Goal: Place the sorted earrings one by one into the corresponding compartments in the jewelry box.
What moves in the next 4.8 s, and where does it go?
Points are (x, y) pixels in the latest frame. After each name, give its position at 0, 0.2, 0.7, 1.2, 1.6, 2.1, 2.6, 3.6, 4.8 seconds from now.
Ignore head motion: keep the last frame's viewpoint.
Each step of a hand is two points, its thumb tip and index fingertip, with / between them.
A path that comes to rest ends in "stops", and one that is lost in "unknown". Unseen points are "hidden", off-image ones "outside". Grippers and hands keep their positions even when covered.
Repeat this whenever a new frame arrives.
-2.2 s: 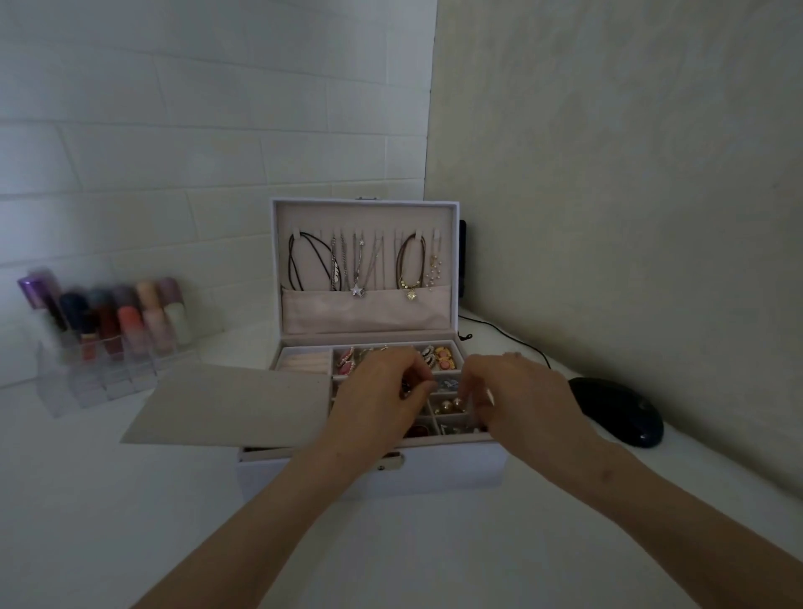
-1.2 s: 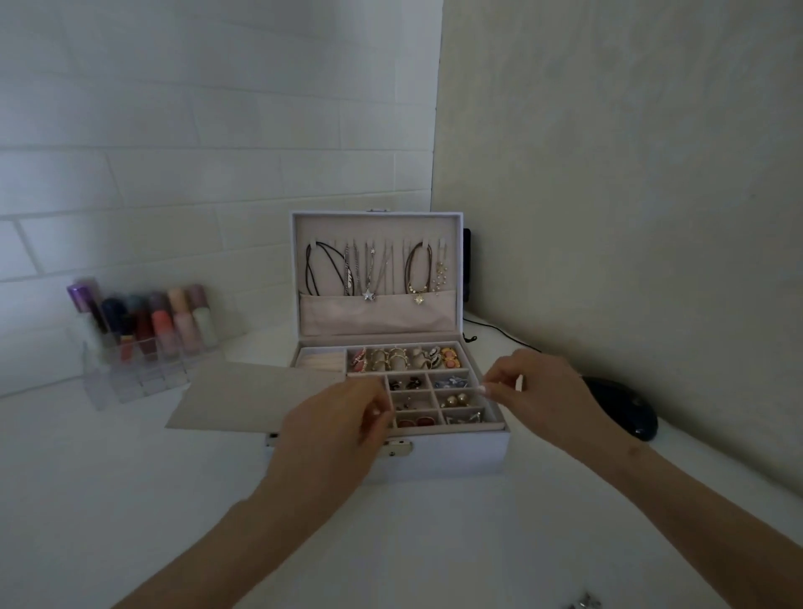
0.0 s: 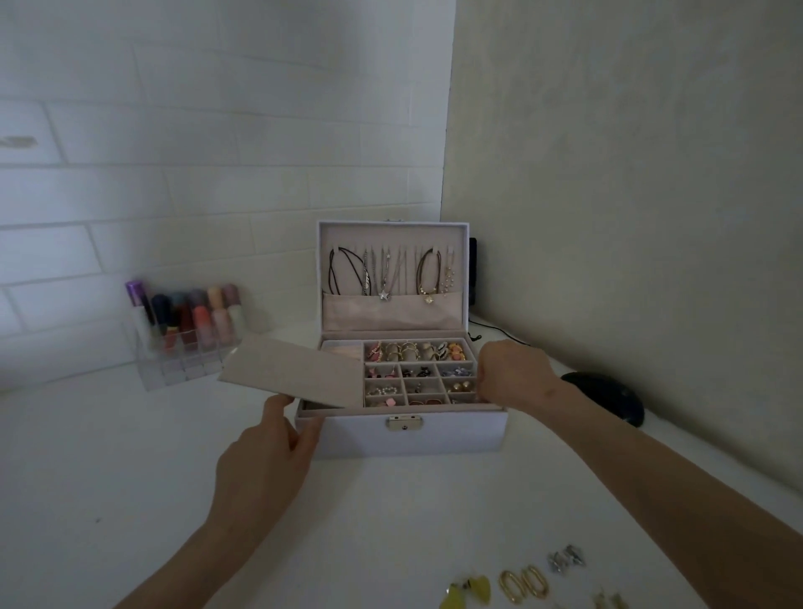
white jewelry box: (398, 344) (397, 342) (397, 342) (397, 342) (397, 342) (397, 342) (396, 343) (429, 383) (425, 382)
beige inner cover flap: (296, 373) (293, 377) (293, 377) (293, 377) (387, 330) (483, 459) stops
left hand: (310, 406)/(292, 383) (312, 406)/(303, 399) (350, 386)/(318, 427) (332, 429)/(292, 455) (355, 447)/(361, 391) (333, 421)/(328, 399) (309, 376)/(296, 398) (347, 432)/(329, 470) (449, 530)/(431, 534)
right hand: (482, 376)/(483, 373) (468, 392)/(477, 392) (474, 383)/(481, 378) (485, 372)/(488, 375) (503, 369)/(488, 362) (479, 375)/(483, 387) (487, 376)/(491, 385) (549, 407)/(557, 428) (457, 540)/(469, 533)

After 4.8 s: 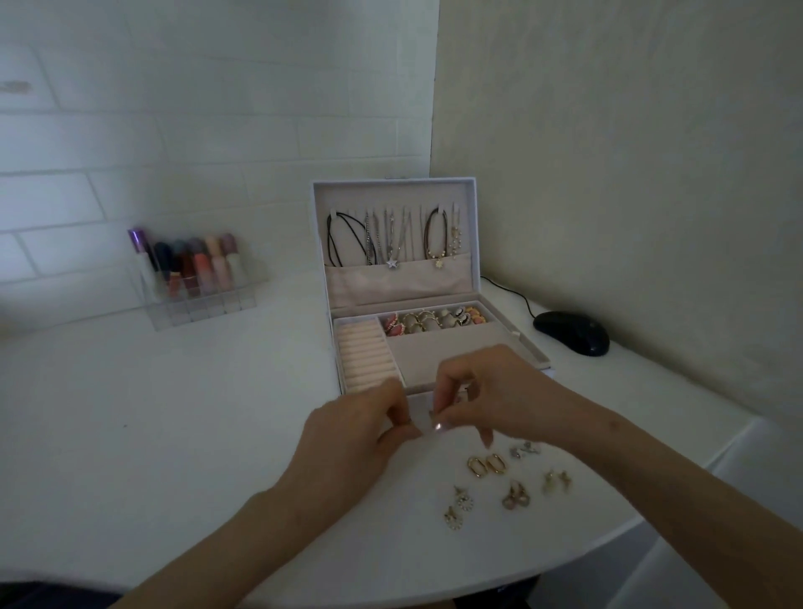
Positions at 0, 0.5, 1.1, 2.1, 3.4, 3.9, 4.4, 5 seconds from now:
yellow drop earring: hidden (389, 319) (367, 324) hidden (365, 322) stops
gold oval earring: (477, 467) (477, 467) (477, 467) (477, 467) (477, 467) (458, 430) (438, 393) (345, 306)
gold oval earring: (496, 463) (496, 463) (496, 463) (496, 463) (496, 463) (495, 461) (453, 392) (371, 306)
left hand: (423, 418)/(407, 420) (355, 314)/(353, 313) (349, 311)/(344, 306) (343, 314)/(345, 317) (470, 497)/(452, 477) (508, 501)/(467, 470) (437, 386)/(438, 377) (349, 309)/(346, 301)
right hand: (430, 425)/(438, 417) (394, 317)/(390, 313) (365, 318)/(363, 312) (370, 320)/(368, 311) (475, 454)/(462, 445) (483, 443)/(476, 440) (454, 397)/(448, 381) (377, 321)/(375, 312)

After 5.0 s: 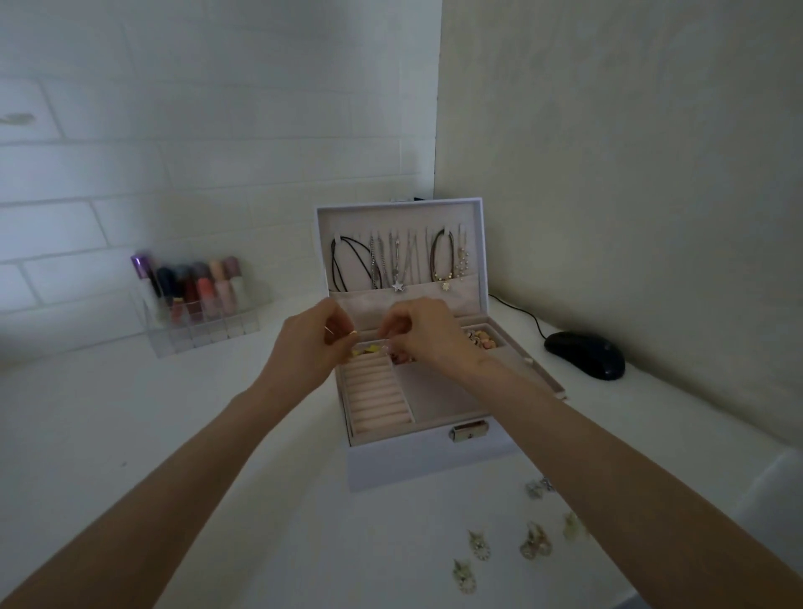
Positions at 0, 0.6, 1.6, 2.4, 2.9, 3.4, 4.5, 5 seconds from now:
gold oval earring: (350, 334) hidden (361, 357) (356, 362) stops
gold oval earring: (378, 334) hidden (376, 356) stops
silver bow earring: (533, 490) (533, 490) (533, 490) (533, 490) (536, 484) (477, 419) (364, 364) (366, 364)
silver bow earring: (547, 483) (547, 483) (547, 483) (547, 483) (546, 485) (490, 410) (376, 360) (377, 364)
left hand: (355, 338)/(352, 330) (367, 338)/(359, 333) (349, 366)/(345, 369) (539, 476)/(522, 455) (549, 513)/(532, 493) (481, 420)/(476, 419) (364, 352)/(365, 350) (361, 355)/(354, 356)
right hand: (384, 349)/(381, 340) (376, 348)/(366, 345) (392, 349)/(370, 344) (548, 477)/(544, 468) (541, 480)/(542, 481) (493, 418)/(476, 391) (372, 361)/(370, 353) (376, 362)/(375, 361)

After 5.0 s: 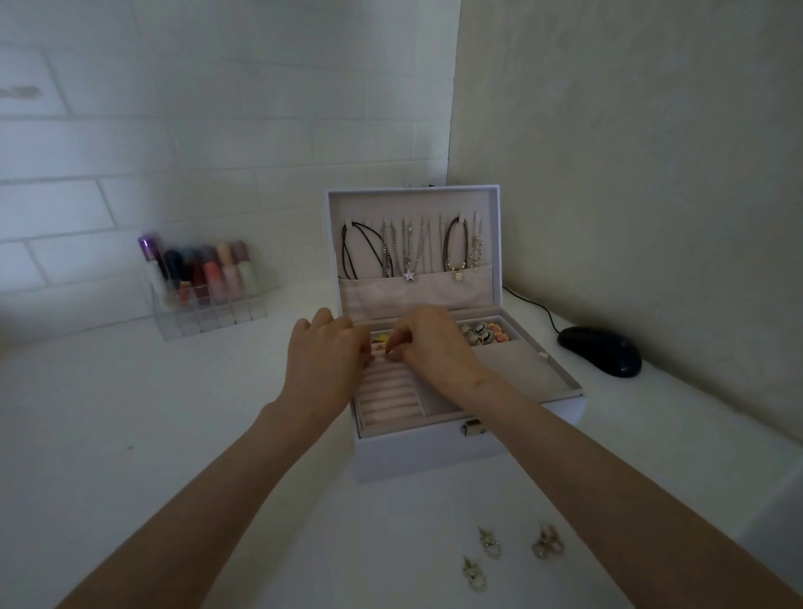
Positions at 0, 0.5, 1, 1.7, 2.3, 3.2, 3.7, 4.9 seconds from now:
small gold earring: (583, 528) (583, 528) (583, 528) (583, 528) (583, 528) (583, 528) (579, 517) (419, 389)
small gold earring: (604, 523) (604, 523) (604, 523) (604, 523) (604, 523) (604, 523) (605, 521) (447, 390)
left hand: (371, 345)/(364, 345) (373, 371)/(365, 357) (354, 368)/(357, 366) (348, 361)/(363, 359) (339, 374)/(359, 367) (559, 504)/(533, 490) (592, 501)/(586, 491) (416, 386)/(416, 383)
right hand: (386, 353)/(385, 351) (410, 345)/(388, 337) (405, 345)/(381, 341) (411, 346)/(382, 340) (405, 350)/(385, 341) (572, 502)/(571, 495) (589, 503)/(597, 507) (441, 379)/(440, 374)

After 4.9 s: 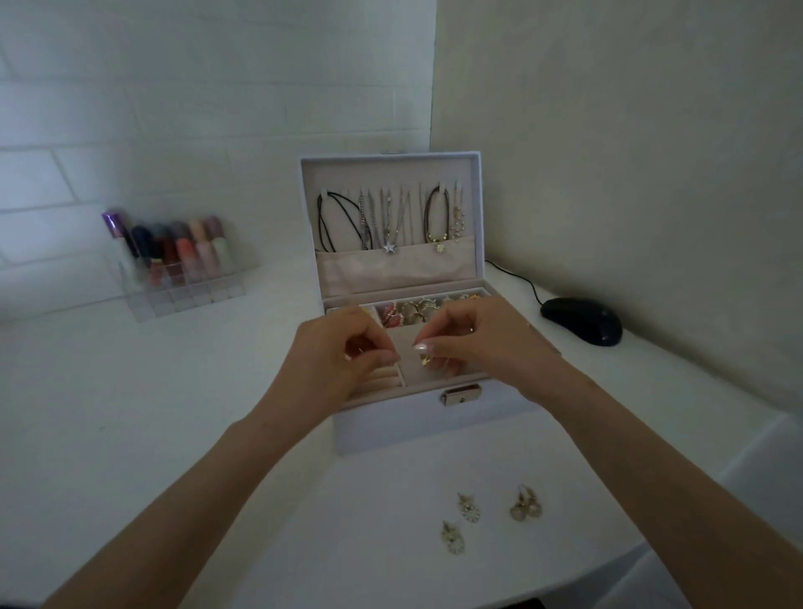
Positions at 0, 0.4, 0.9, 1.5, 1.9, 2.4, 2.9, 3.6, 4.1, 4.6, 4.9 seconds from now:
small gold earring: (397, 359) (362, 351) (353, 344) (353, 344) (353, 346) (354, 346) hidden hidden (351, 349) stops
small gold earring: (425, 359) (387, 348) (374, 342) (370, 342) stops
left hand: (394, 356)/(394, 353) (359, 355)/(360, 348) (357, 345)/(356, 339) (349, 330)/(356, 330) (351, 331)/(359, 331) (350, 329)/(355, 324) (349, 325)/(356, 321) (349, 349)/(348, 352) (330, 343)/(347, 332) (448, 450)/(432, 445) (486, 498)/(470, 485)
right hand: (419, 349)/(419, 344) (378, 346)/(388, 340) (370, 338)/(365, 332) (363, 333)/(361, 328) (369, 337)/(362, 331) (368, 335)/(368, 334) (366, 335)/(366, 329) (378, 336)/(362, 330) (408, 328)/(388, 317) (483, 446)/(479, 441) (520, 513)/(511, 488)

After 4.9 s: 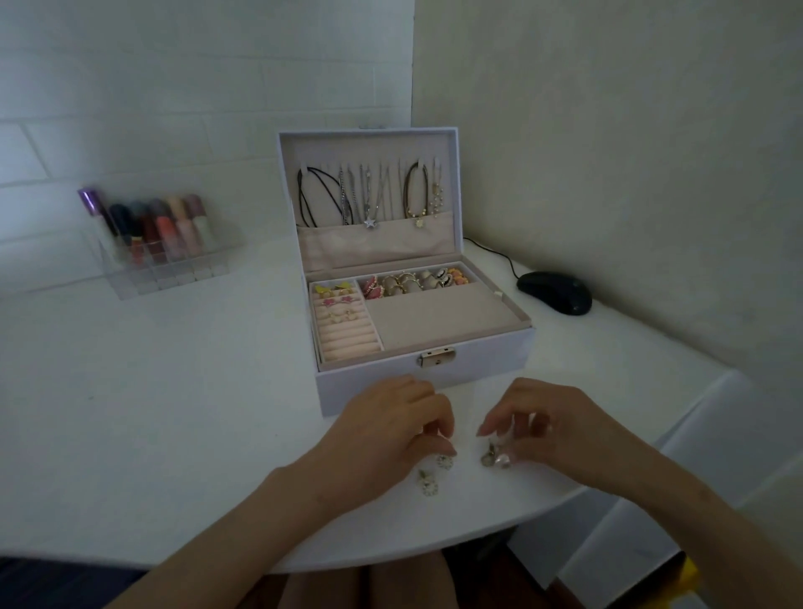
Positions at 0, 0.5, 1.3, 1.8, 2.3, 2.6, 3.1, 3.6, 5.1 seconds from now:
pearl drop hoop earring: (488, 456) (494, 455) (379, 339) (335, 311) (328, 321) (330, 322) (334, 328) stops
pearl drop hoop earring: (503, 455) (507, 460) (412, 340) (355, 312) (357, 317) (352, 322) (356, 322) (354, 320) (357, 309)
left hand: (458, 447)/(445, 437) (505, 462)/(490, 447) (373, 327)/(384, 326) (332, 306)/(331, 306) (331, 314)/(335, 307) (332, 313)/(334, 310) (339, 316)/(339, 314) (338, 310)/(337, 309) (337, 312)/(339, 305)
right hand: (491, 461)/(482, 439) (499, 470)/(508, 456) (413, 348)/(407, 333) (362, 317)/(349, 307) (363, 322)/(346, 318) (359, 317)/(338, 320) (367, 313)/(345, 313) (369, 310)/(345, 313) (360, 312)/(354, 307)

